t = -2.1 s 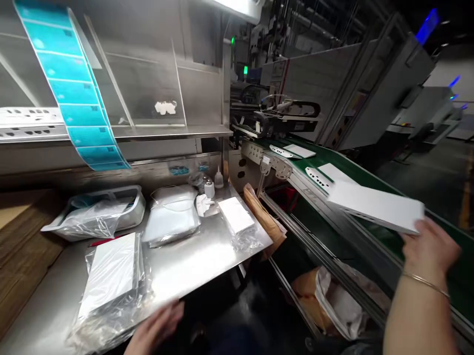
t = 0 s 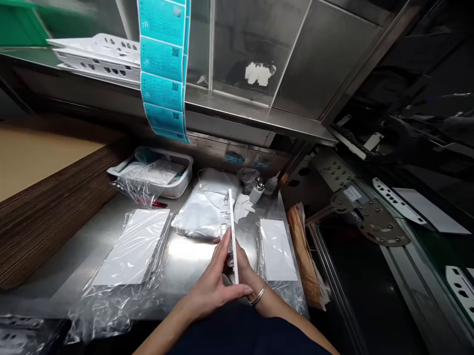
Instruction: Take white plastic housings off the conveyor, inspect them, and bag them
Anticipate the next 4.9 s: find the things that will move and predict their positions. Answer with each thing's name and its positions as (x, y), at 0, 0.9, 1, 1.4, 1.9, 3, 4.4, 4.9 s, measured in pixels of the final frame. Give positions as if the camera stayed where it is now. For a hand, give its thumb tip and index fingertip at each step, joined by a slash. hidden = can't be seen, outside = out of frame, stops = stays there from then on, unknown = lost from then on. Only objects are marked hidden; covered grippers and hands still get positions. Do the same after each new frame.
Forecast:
white plastic housing: (233, 240) (215, 234) (221, 231) (225, 231) (216, 236) (163, 242) (175, 220) (194, 235)
clear plastic bag: hidden hidden hidden hidden hidden hidden (212, 210) (211, 224)
left hand: (247, 289)/(229, 232) (201, 218)/(213, 220) (204, 218)/(215, 219) (201, 220)/(204, 223) (190, 229)/(189, 221) (127, 250)/(176, 226) (163, 221)/(184, 209) (185, 223)/(196, 214)
right hand: (232, 231)/(214, 241) (239, 224)/(228, 225) (243, 223)/(233, 220) (240, 224)/(233, 224) (219, 238)/(213, 239) (208, 232)/(207, 232) (219, 192)/(219, 202) (204, 207)/(201, 205)

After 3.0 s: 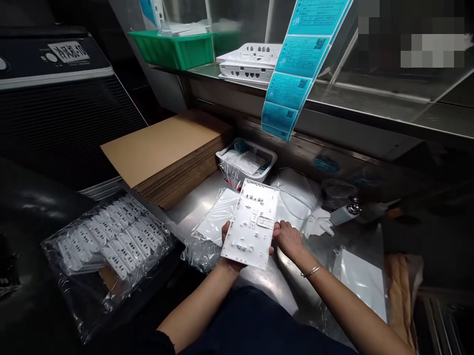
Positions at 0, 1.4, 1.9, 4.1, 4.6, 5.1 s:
white plastic housing: (251, 224) (258, 208) (274, 230) hidden (228, 211) (228, 211)
white plastic housing: hidden hidden hidden hidden (307, 241) (297, 232)
clear plastic bag: hidden (287, 210) (285, 225) hidden (220, 225) (220, 225)
left hand: (228, 219)/(261, 215) (251, 205)/(266, 200) (271, 216)/(278, 210) (413, 246)/(408, 247) (290, 213)/(310, 223) (284, 209)/(298, 214)
right hand: (278, 230)/(276, 229) (305, 197)/(300, 207) (290, 207)/(285, 203) unknown

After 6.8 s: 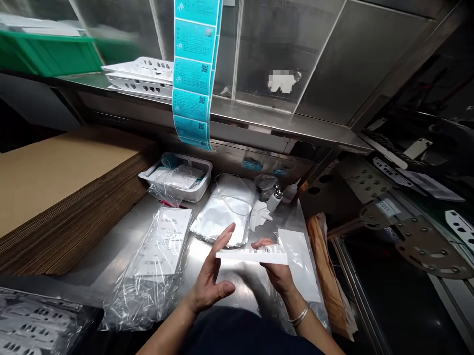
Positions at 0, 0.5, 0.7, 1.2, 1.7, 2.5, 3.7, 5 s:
white plastic housing: (252, 255) (248, 246) (254, 235) (251, 234) (264, 239) (254, 245) (227, 237) (222, 230)
small white wipe: hidden hidden hidden hidden hidden hidden (278, 201) (280, 191)
left hand: (231, 288)/(233, 236) (229, 221)/(237, 225) (235, 221)/(242, 226) (236, 226)/(244, 232) (222, 230)/(222, 226) (232, 232)/(233, 225) (232, 234)/(231, 222) (205, 230)/(225, 216)
right hand: (261, 259)/(260, 247) (268, 244)/(253, 244) (272, 235)/(265, 234) (274, 232)/(269, 231) (267, 241)/(262, 241) (256, 249)/(250, 247) (279, 202)/(279, 201) (281, 191)/(279, 190)

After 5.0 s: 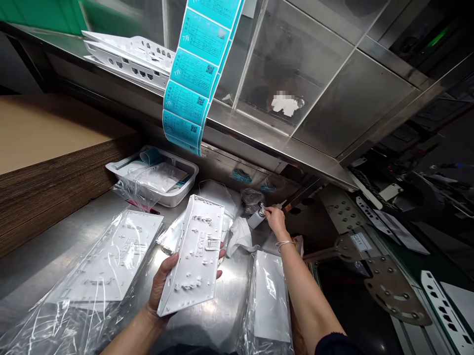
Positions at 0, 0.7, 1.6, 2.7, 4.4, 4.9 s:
white plastic housing: (195, 253) (196, 246) (169, 244) (168, 281) (278, 292) (278, 292)
clear plastic bag: hidden hidden hidden (196, 235) (277, 321) (277, 321)
small white wipe: (264, 210) (264, 212) (203, 263) hidden hidden hidden
left hand: (174, 251)/(202, 235) (166, 245)/(207, 233) (149, 244)/(176, 224) (170, 273)/(175, 272) (231, 329)/(232, 294) unknown
right hand: (266, 210)/(264, 208) (265, 211)/(263, 210) (214, 255)/(209, 255) (197, 240)/(200, 245) (260, 289)/(265, 268) unknown

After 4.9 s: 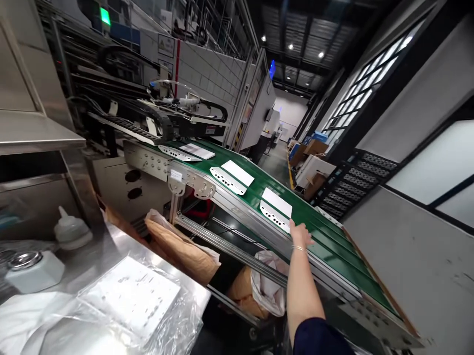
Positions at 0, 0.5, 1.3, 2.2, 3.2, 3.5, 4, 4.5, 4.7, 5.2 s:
white plastic housing: (276, 211) (191, 234) outside outside outside outside outside outside outside outside
right hand: (291, 214)/(298, 219) (219, 213)/(215, 202) outside (67, 319)/(84, 291) outside outside outside outside outside outside

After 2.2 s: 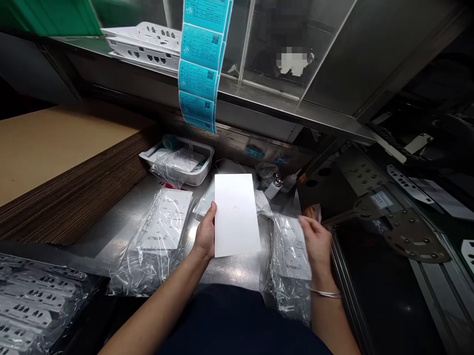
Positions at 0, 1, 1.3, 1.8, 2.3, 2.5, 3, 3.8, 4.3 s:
white plastic housing: (236, 214) (233, 215) (233, 215) (248, 221) (245, 216) (246, 229) (249, 233) (241, 213) (243, 217)
left hand: (216, 204)/(231, 204) (214, 204)/(228, 202) (212, 204)/(229, 203) (258, 260)/(244, 210) (238, 241)/(225, 208) (230, 248)/(223, 209) (224, 244)/(228, 210) (224, 206)/(231, 206) (218, 214)/(219, 213)
right hand: (301, 218)/(303, 213) (265, 199)/(261, 195) (275, 202)/(272, 211) (249, 212)/(238, 227) (262, 214)/(252, 213) (264, 226)/(258, 226) (265, 228)/(258, 228) (259, 209)/(253, 207) (247, 219)/(245, 217)

